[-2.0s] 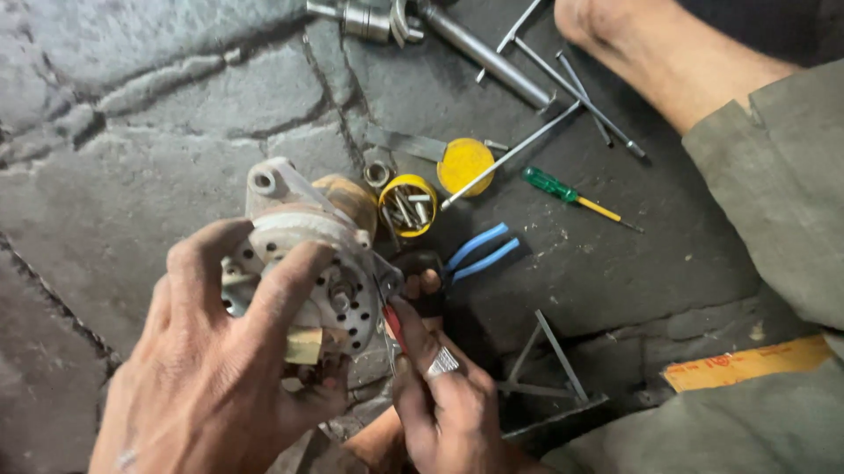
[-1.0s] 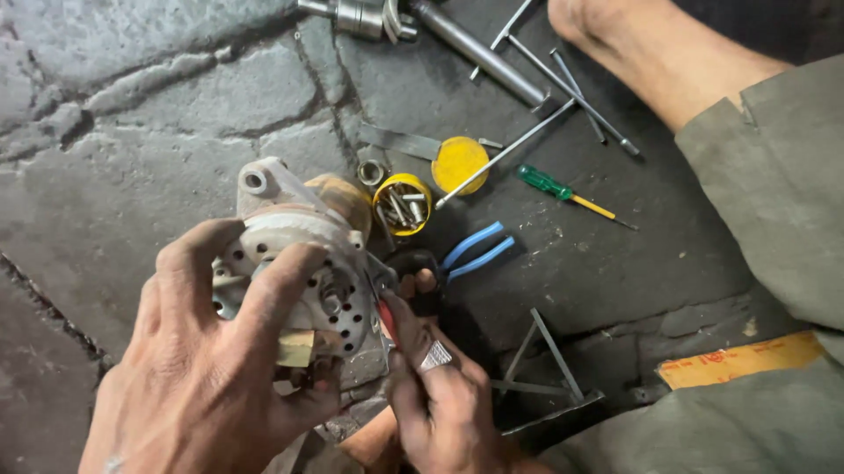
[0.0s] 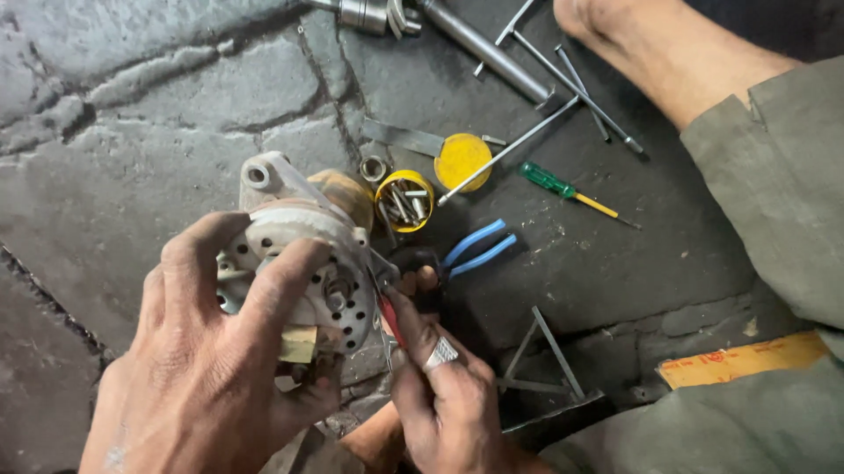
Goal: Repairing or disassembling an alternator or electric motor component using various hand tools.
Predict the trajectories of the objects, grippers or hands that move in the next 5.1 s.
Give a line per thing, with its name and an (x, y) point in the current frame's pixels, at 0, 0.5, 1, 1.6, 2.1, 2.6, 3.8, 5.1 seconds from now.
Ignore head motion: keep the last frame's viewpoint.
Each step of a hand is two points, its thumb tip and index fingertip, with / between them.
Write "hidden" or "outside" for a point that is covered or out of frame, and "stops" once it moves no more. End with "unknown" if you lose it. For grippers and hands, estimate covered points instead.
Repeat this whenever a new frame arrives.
left hand: (327, 393)/(317, 232) (325, 389)/(320, 231) (331, 384)/(305, 230) (333, 386)/(309, 230) (333, 387)/(307, 231) (329, 390)/(308, 230) (334, 385)/(303, 232) (342, 378)/(298, 228)

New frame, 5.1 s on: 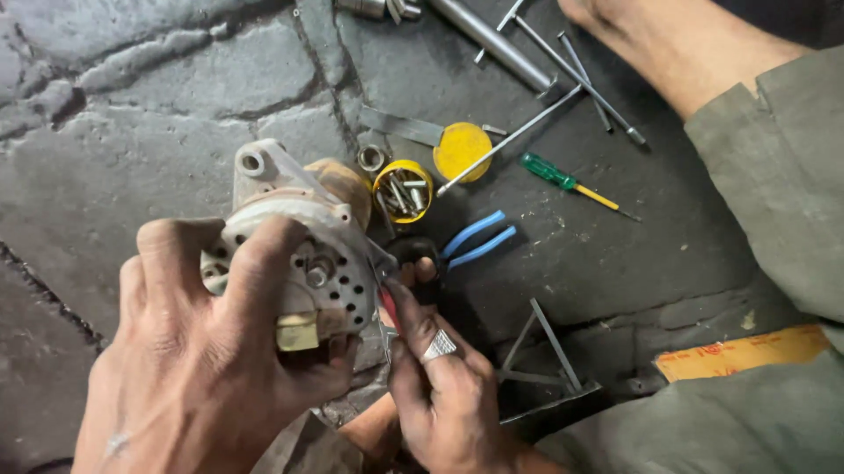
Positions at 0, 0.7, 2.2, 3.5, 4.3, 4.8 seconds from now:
left hand: (337, 370)/(292, 216) (342, 365)/(289, 213) (332, 364)/(268, 222) (331, 360)/(265, 221) (329, 358)/(260, 219) (335, 351)/(250, 212)

